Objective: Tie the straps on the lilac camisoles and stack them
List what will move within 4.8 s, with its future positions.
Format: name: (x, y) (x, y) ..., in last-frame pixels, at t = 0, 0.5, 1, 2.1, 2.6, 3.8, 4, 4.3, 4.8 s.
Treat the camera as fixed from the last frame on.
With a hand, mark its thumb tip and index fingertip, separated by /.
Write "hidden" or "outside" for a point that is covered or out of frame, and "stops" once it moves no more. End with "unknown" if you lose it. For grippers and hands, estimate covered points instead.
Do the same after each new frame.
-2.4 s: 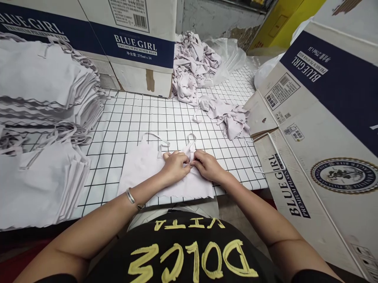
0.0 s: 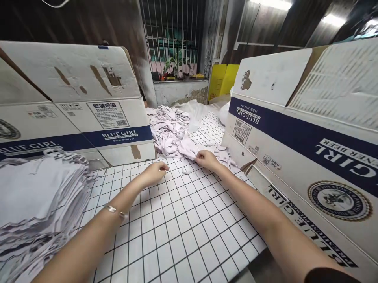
lilac camisole: (194, 151) (200, 193) (202, 171) (136, 197) (152, 231) (162, 282) outside (159, 274) (166, 217)
left hand: (165, 174)/(169, 172) (179, 179)/(183, 177) (197, 133)/(192, 135) (104, 197)/(106, 186) (138, 267)/(138, 271) (183, 242)/(197, 245) (188, 220)/(202, 218) (187, 220)/(188, 227) (151, 159)/(150, 156)
right hand: (195, 161)/(197, 163) (202, 184)/(205, 182) (208, 126)/(211, 124) (177, 194)/(170, 186) (189, 221)/(186, 214) (186, 271)/(191, 282) outside/(196, 275) (199, 267)/(201, 247) (197, 230)/(189, 224)

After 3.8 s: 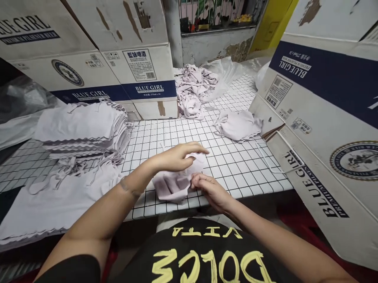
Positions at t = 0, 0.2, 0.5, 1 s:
lilac camisole: (177, 179) (176, 186) (176, 183) (183, 145)
left hand: (193, 163)/(203, 167) (200, 159)/(211, 160) (198, 161)/(198, 164) (175, 97)/(174, 96)
right hand: (193, 180)/(195, 187) (194, 186)/(199, 187) (203, 182)/(207, 177) (205, 159)/(200, 158)

